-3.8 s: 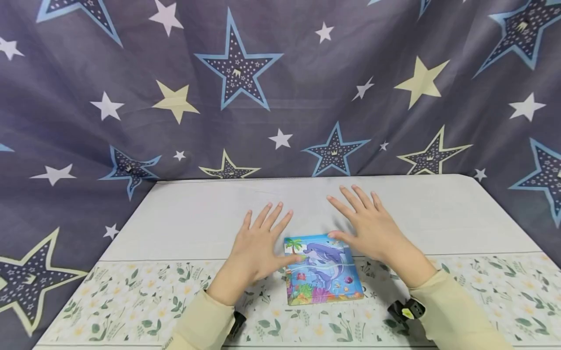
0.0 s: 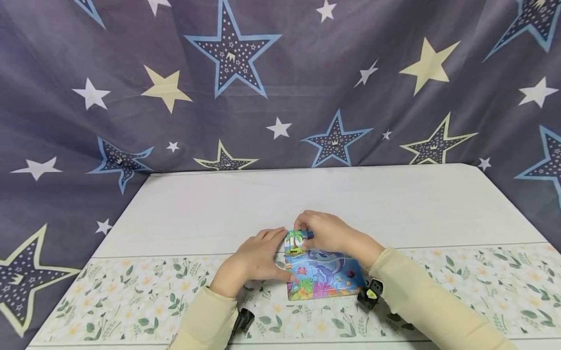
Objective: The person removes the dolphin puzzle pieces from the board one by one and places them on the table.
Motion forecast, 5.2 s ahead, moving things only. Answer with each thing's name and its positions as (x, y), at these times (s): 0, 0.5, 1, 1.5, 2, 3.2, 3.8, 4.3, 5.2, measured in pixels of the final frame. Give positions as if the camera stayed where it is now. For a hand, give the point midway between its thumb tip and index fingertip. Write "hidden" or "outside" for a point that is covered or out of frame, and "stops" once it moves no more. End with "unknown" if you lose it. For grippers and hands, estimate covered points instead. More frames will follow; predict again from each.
palm tree puzzle piece: (297, 240) (299, 240) (305, 235) (327, 220) (349, 210) (358, 203) stops
right hand: (293, 241) (293, 236) (300, 229) (321, 214) (342, 202) (352, 197) (352, 199) (349, 200) (316, 222)

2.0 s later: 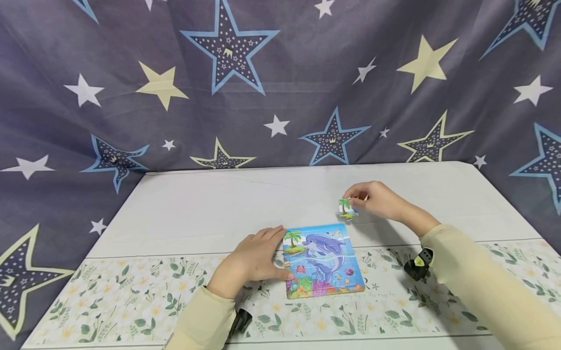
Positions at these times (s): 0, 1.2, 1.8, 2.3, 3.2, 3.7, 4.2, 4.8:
palm tree puzzle piece: (347, 208) (357, 201) stops
right hand: (340, 200) (350, 195) (350, 197) (347, 198) (315, 220) (304, 236) (303, 243) (301, 245)

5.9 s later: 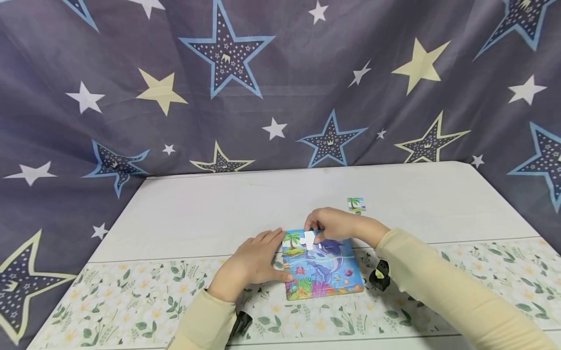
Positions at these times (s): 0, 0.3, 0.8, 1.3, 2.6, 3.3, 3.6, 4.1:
dolphin head puzzle piece: (309, 238) (309, 238) (313, 238) (314, 238) (320, 235) (339, 227) (349, 223) (370, 213)
right hand: (304, 237) (305, 237) (306, 236) (306, 234) (312, 228) (332, 219) (342, 216) (361, 206)

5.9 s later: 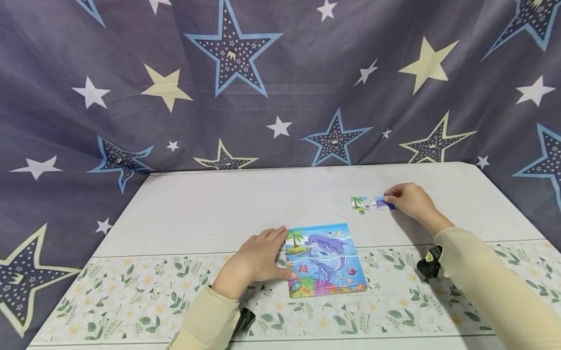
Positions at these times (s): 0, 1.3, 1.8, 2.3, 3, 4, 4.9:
right hand: (378, 196) (348, 216) (335, 228) (327, 238) (326, 239) (326, 236) (331, 224)

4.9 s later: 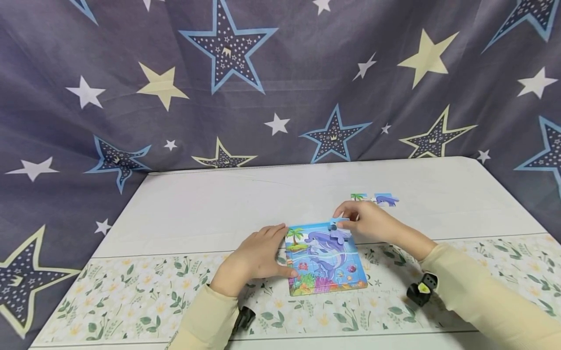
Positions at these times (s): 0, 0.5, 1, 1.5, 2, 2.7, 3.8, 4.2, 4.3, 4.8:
dolphin back puzzle piece: (339, 230) (348, 227) (360, 224) (375, 220) (390, 213) (404, 206) stops
right hand: (330, 222) (339, 218) (352, 215) (367, 210) (382, 203) (395, 195) (398, 191) (399, 193) (399, 193) (391, 191)

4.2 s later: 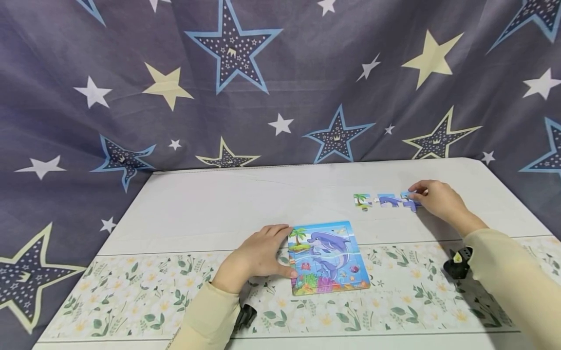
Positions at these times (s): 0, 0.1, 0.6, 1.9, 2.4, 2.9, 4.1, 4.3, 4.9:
right hand: (403, 193) (403, 194) (394, 192) (351, 211) (338, 225) (320, 242) (297, 254) stops

